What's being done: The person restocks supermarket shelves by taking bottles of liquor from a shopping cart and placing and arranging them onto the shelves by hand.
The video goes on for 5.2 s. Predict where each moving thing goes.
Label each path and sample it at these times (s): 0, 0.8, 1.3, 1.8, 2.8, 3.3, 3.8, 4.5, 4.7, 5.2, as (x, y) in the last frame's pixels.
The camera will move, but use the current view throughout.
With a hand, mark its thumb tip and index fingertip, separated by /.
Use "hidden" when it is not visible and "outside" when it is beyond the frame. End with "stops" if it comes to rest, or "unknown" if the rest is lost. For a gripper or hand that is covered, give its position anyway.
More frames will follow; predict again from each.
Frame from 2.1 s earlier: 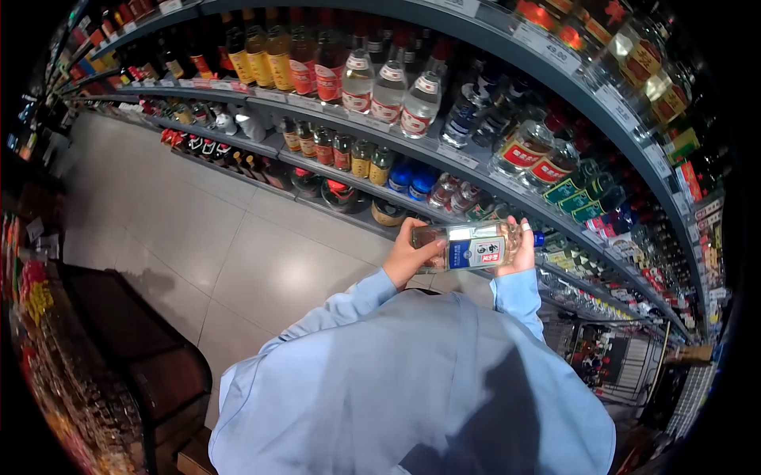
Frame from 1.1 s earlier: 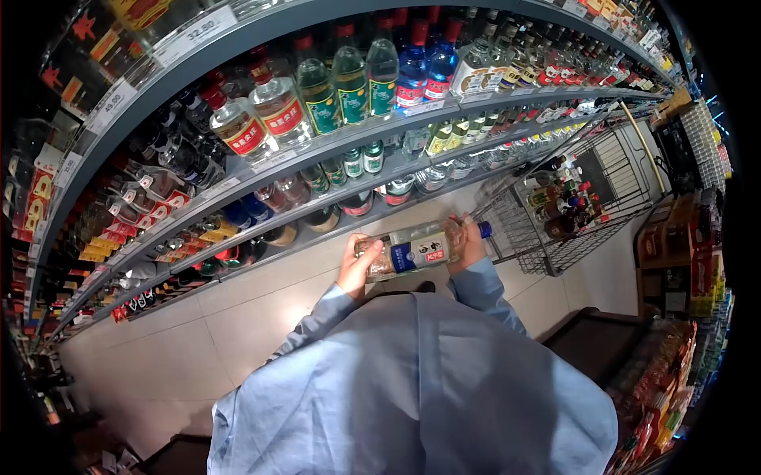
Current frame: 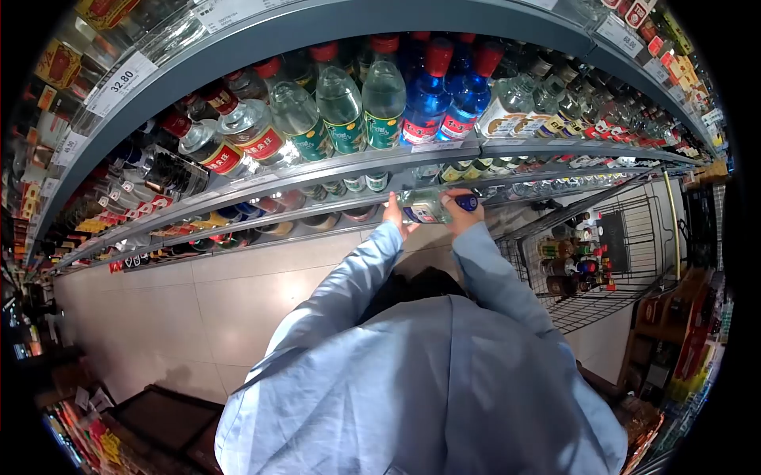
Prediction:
flat clear liquor bottle with blue cap and blue-white label: (428, 207) (408, 186) (405, 182) (402, 180) hidden hidden hidden hidden hidden hidden
round clear liquor bottle with blue cap and dark blue label: (567, 267) (567, 267) (567, 267) (567, 267) (567, 267) (567, 267) (570, 266) (565, 268) (564, 273) (579, 280)
left hand: (391, 191)/(406, 198) (394, 178)/(405, 175) (391, 179)/(403, 175) (388, 175)/(403, 173) (419, 196)/(423, 206) (512, 209)/(511, 222) (564, 254)/(563, 260) (550, 260)/(548, 262) (551, 264)/(549, 267) (566, 293)/(572, 267)
right hand: (441, 198)/(447, 194) (405, 185)/(406, 180) (397, 177)/(407, 163) (397, 172)/(402, 160) (481, 199)/(478, 199) (555, 253)/(551, 249) (581, 272)/(586, 272) (568, 264)/(574, 264) (565, 268)/(571, 266) (606, 273)/(605, 273)

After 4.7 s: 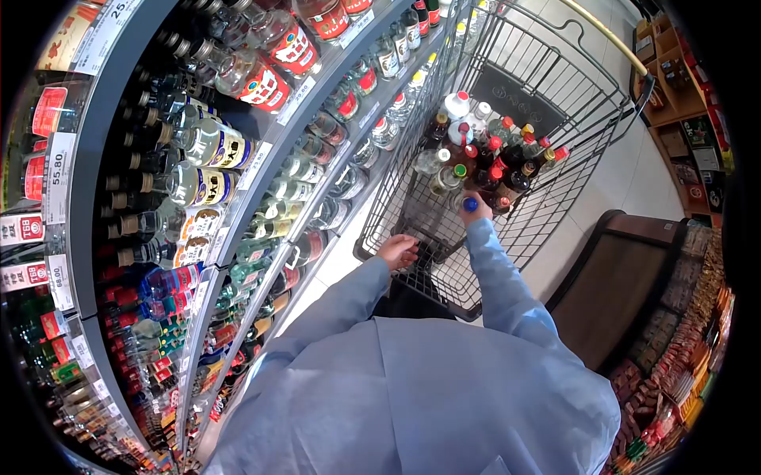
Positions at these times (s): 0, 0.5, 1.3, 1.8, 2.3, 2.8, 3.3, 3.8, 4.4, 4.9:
round clear liquor bottle with blue cap and dark blue label: (468, 205) (459, 233) (390, 266) (292, 332) (222, 401) (216, 394) (186, 394) (165, 420) (155, 403) (156, 393)
left hand: (412, 240)/(415, 241) (444, 268)/(439, 225) (395, 311)/(390, 282) (267, 370)/(289, 347) (225, 401)/(227, 392) (222, 393)/(225, 383) (198, 394)/(197, 387) (176, 405)/(172, 395) (170, 395)/(170, 385) (175, 395)/(174, 383)
right hand: (457, 206)/(466, 196) (472, 217)/(477, 212) (389, 210)/(387, 208) (283, 252)/(285, 249) (189, 371)/(185, 366) (183, 375)/(180, 368) (156, 375)/(152, 371) (153, 431)/(146, 433) (149, 417)/(144, 416) (147, 401)/(143, 397)

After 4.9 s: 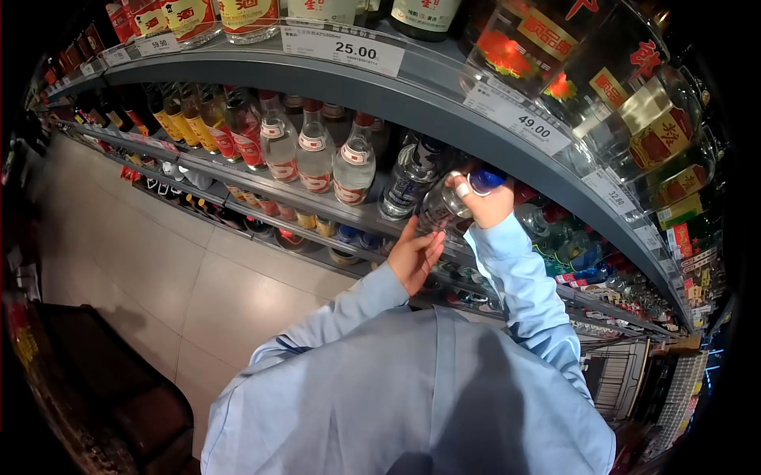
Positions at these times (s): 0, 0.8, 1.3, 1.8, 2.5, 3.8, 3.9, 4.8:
round clear liquor bottle with blue cap and dark blue label: (448, 203) (445, 193) (447, 198) (447, 199) (450, 198) (468, 206) stops
left hand: (428, 239)/(418, 219) (431, 235)/(416, 218) (401, 211)/(380, 170) (411, 201)/(388, 159) (410, 200)/(390, 162) (456, 288)/(463, 277) (466, 297)/(471, 291) (551, 397)/(558, 394)
right hand: (453, 182)/(460, 171) (465, 155)/(470, 137) (477, 178)/(495, 150) (472, 179)/(486, 146) (470, 179)/(484, 145) (503, 289)/(506, 276) (506, 304)/(509, 292) (556, 400)/(551, 399)

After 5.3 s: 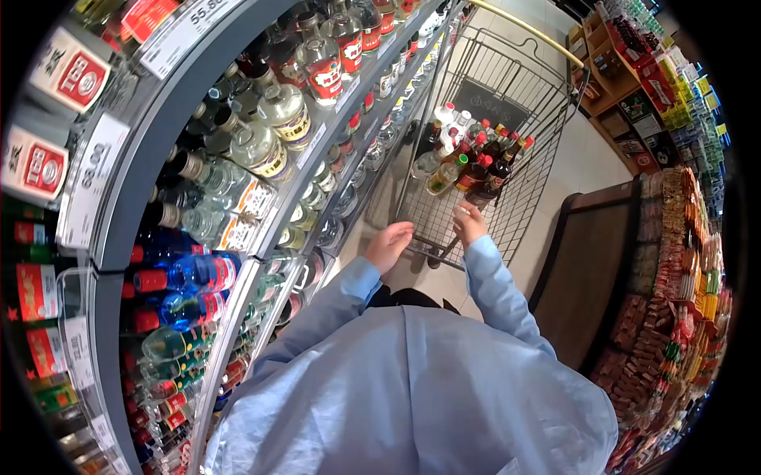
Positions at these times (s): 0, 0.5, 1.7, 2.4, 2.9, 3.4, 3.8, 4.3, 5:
clear liquor bottle with cream cap and white red-star label: (428, 163) (428, 163) (455, 155) (455, 187) (421, 214) (387, 211) (366, 258) (352, 283) (302, 368)
left hand: (410, 236)/(411, 225) (419, 228)/(418, 219) (446, 203)/(422, 166) (471, 231)/(457, 197) (382, 224)/(389, 228) (317, 274)/(352, 248) (330, 307)/(343, 290) (311, 333)/(325, 325) (243, 387)/(264, 385)
right hand: (455, 211)/(458, 203) (446, 160)/(454, 133) (486, 141)/(481, 131) (473, 108)/(462, 119) (432, 143)/(433, 156) (404, 135)/(402, 147) (360, 219)/(367, 216) (342, 261)/(344, 256) (290, 426)/(295, 424)

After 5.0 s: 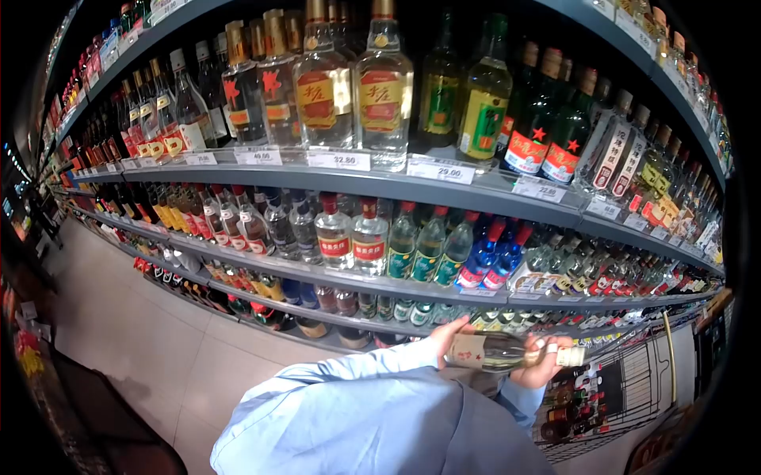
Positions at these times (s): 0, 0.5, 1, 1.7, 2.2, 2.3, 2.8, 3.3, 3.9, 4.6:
clear liquor bottle with cream cap and white red-star label: (499, 353) (492, 343) (409, 334) (477, 368) (568, 385) (580, 386) (616, 392) (618, 390) (581, 353) (331, 343)
left hand: (465, 316)/(475, 331) (467, 281)/(482, 295) (374, 310)/(388, 317) (442, 345)/(457, 351) (557, 362)/(560, 364) (570, 375)/(576, 364) (606, 377)/(609, 371) (616, 383)/(619, 370) (568, 370)/(575, 339) (255, 359)/(305, 320)
right hand: (555, 339)/(555, 342) (574, 385)/(565, 383) (439, 307)/(444, 311) (527, 346)/(524, 348) (594, 381)/(589, 384) (603, 386)/(598, 389) (635, 395)/(633, 394) (634, 388)/(631, 388) (616, 317)/(612, 318) (425, 275)/(417, 288)

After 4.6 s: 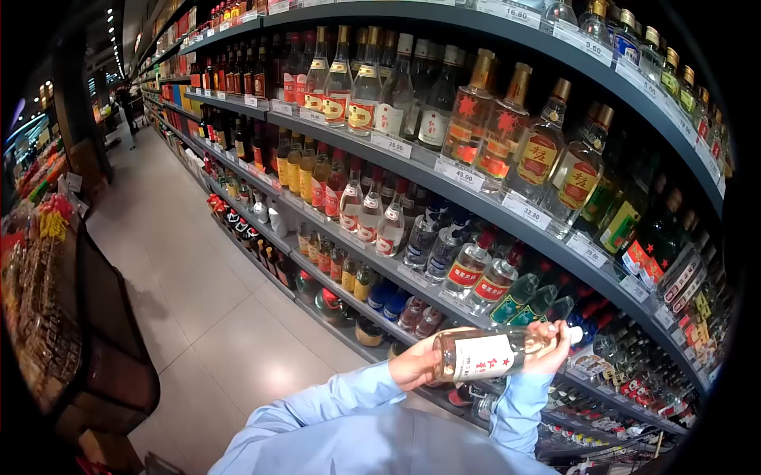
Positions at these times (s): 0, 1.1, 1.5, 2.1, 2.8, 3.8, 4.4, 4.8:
clear liquor bottle with cream cap and white red-star label: (490, 354) (443, 107) (441, 107) (432, 115) stops
left hand: (439, 351)/(471, 329) (414, 138)/(408, 100) (415, 140)/(406, 100) (417, 139)/(411, 106) (400, 137)/(405, 115) (387, 117)/(392, 88) (391, 132)/(396, 105) (423, 111)/(433, 93)
right hand: (567, 321)/(559, 329) (403, 56)/(410, 60) (419, 51)/(427, 52) (418, 57)/(421, 66) (421, 47)/(441, 43) (414, 127)/(424, 87) (430, 125)/(445, 94) (506, 119)/(510, 91)

